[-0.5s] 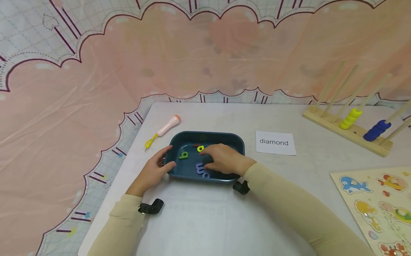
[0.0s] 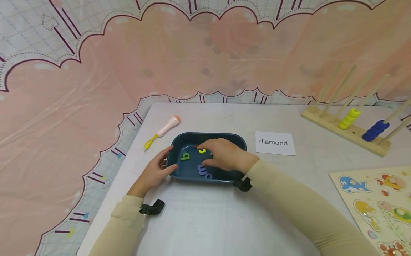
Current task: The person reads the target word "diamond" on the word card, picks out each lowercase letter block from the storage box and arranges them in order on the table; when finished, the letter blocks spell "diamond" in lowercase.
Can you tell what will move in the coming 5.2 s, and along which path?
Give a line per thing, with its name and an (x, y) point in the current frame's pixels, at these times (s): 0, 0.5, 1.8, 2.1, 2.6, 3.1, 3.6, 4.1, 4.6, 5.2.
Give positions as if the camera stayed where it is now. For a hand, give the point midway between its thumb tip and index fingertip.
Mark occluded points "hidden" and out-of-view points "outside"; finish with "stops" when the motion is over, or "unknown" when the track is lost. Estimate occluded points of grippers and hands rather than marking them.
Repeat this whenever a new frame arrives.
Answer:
green letter d block: (185, 157) (185, 157) (187, 157) (186, 158) (189, 157) (189, 160) (191, 160) (192, 147) (207, 139) (234, 137)
right hand: (196, 156) (194, 149) (183, 157) (182, 159) (183, 158) (183, 158) (184, 158) (184, 148) (199, 141) (228, 140)

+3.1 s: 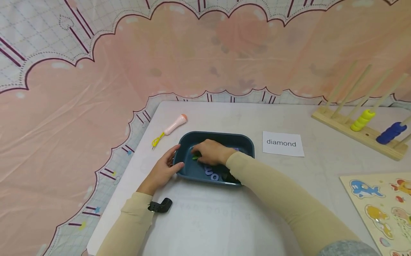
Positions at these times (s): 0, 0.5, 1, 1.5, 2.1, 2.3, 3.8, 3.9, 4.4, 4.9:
green letter d block: (196, 158) (197, 158) (198, 146) (213, 137) (241, 136) (252, 138) (273, 156) (273, 156) (270, 155) (271, 151)
right hand: (190, 156) (190, 156) (190, 146) (206, 140) (235, 139) (246, 140) (267, 157) (267, 157) (265, 153) (267, 148)

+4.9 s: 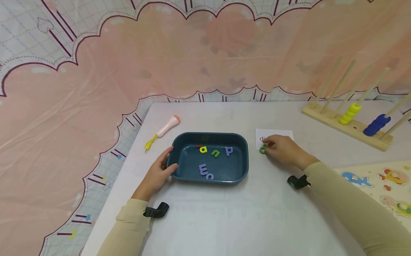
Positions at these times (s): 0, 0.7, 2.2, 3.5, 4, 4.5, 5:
right hand: (259, 146) (259, 148) (258, 151) (255, 136) (232, 140) (208, 142) (197, 144)

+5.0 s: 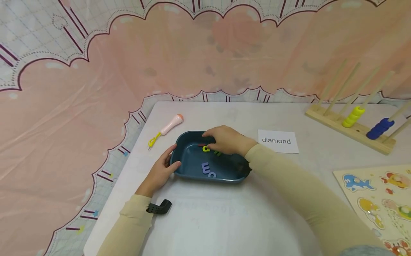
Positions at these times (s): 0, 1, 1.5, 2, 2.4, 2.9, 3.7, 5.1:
right hand: (201, 142) (197, 151) (196, 152) (195, 154) (194, 154) (191, 156) (193, 155) (194, 154)

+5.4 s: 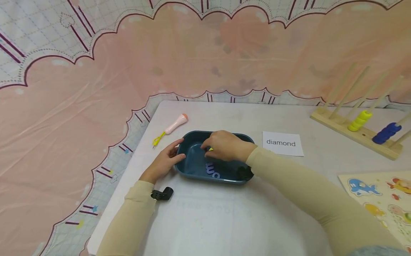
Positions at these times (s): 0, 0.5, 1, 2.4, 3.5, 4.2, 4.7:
red letter i block: hidden hidden (249, 137) (278, 151) (274, 153) stops
right hand: (200, 153) (215, 146) (242, 140) (273, 152) (268, 155) stops

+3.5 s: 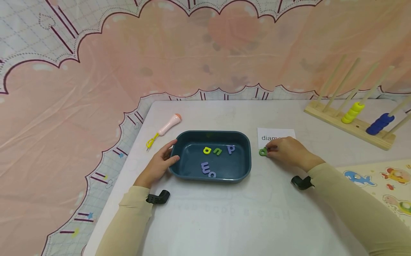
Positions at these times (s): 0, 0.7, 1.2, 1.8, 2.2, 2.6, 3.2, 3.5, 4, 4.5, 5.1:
right hand: (262, 152) (262, 151) (262, 151) (262, 151) (267, 147) (275, 141) (258, 142) (247, 143) (221, 140) (211, 142) (203, 140)

